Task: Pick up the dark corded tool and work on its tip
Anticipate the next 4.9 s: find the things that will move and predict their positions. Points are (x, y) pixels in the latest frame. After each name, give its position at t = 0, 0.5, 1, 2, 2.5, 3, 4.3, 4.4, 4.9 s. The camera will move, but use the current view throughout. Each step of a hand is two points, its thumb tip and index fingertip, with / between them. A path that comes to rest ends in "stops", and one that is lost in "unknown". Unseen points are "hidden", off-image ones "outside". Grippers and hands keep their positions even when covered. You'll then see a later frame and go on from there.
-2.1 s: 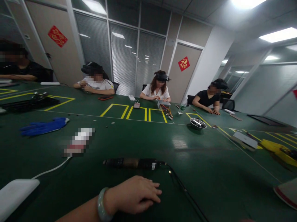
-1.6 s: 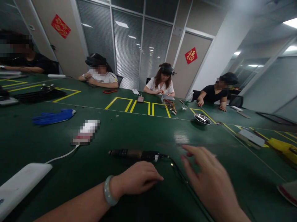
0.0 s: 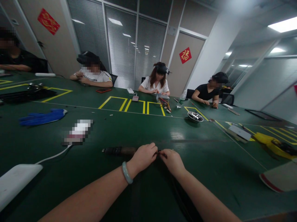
dark corded electric screwdriver: (131, 151) (131, 151) (130, 151) (168, 142) (180, 144) (197, 147) (197, 146) (198, 146) (191, 142)
left hand: (156, 155)/(155, 154) (155, 154)/(156, 154) (154, 155)/(157, 152) (141, 187)/(153, 169) (143, 180)/(152, 161) (143, 174)/(152, 161) (142, 176)/(151, 160) (142, 176)/(151, 160) (142, 180)/(153, 165)
right hand: (162, 155)/(159, 155) (162, 155)/(160, 157) (162, 155)/(159, 154) (192, 152)/(190, 151) unknown

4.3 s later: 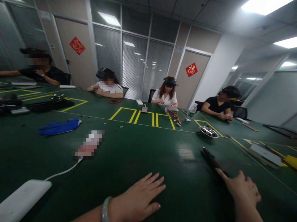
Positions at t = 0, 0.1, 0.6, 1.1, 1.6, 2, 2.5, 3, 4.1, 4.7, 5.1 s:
dark corded electric screwdriver: (217, 169) (218, 170) (211, 164) (145, 172) (147, 172) (148, 172) (148, 172) (148, 172) stops
left hand: (159, 210)/(168, 187) (159, 210)/(168, 187) (161, 217)/(172, 195) outside/(177, 221) outside/(176, 220) outside/(178, 219) unknown
right hand: (219, 166)/(239, 171) (219, 171)/(232, 177) (213, 169)/(216, 169) (152, 184)/(154, 168) (175, 180)/(177, 167) (203, 211)/(201, 204) (194, 199)/(195, 200) (182, 177)/(181, 177) (181, 174)/(179, 173) stops

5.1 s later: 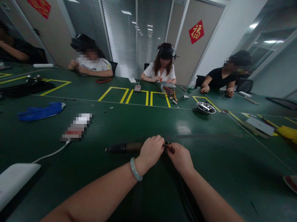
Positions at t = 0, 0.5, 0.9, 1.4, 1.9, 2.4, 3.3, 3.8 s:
left hand: (163, 146)/(163, 146) (163, 146)/(163, 146) (162, 145)/(162, 146) (161, 145)/(162, 144) (160, 147)/(162, 145) (162, 150)/(162, 148) (164, 152)/(164, 151) (164, 152)/(164, 151)

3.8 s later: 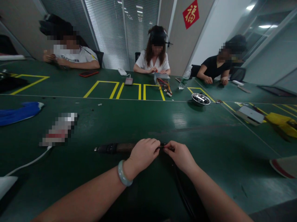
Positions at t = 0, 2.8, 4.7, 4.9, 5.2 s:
dark corded electric screwdriver: (128, 148) (214, 149) hidden (154, 147) (121, 153)
left hand: (159, 150)/(159, 149) (158, 180)/(161, 158) (150, 184)/(156, 166) (149, 194)/(156, 187) (148, 198)/(156, 197)
right hand: (166, 150)/(165, 150) (178, 161)/(177, 145) unknown

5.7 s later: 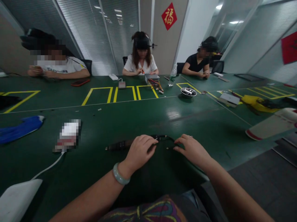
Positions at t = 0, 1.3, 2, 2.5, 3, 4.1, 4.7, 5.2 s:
left hand: (155, 148)/(158, 144) (160, 138)/(160, 136) stops
right hand: (175, 148)/(174, 143) (168, 135)/(169, 135) (166, 137)/(167, 137) (165, 136)/(165, 137) (166, 136)/(166, 137) (166, 136)/(166, 138) (165, 136)/(164, 137) (164, 135)/(163, 135)

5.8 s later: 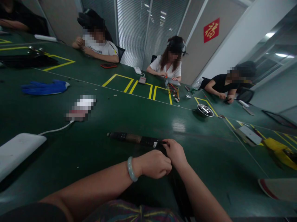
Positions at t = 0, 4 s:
dark corded electric screwdriver: (136, 139) (223, 163)
left hand: (165, 170)/(167, 173) (153, 160)/(159, 147)
right hand: (165, 144)/(163, 142) (142, 154)/(138, 141)

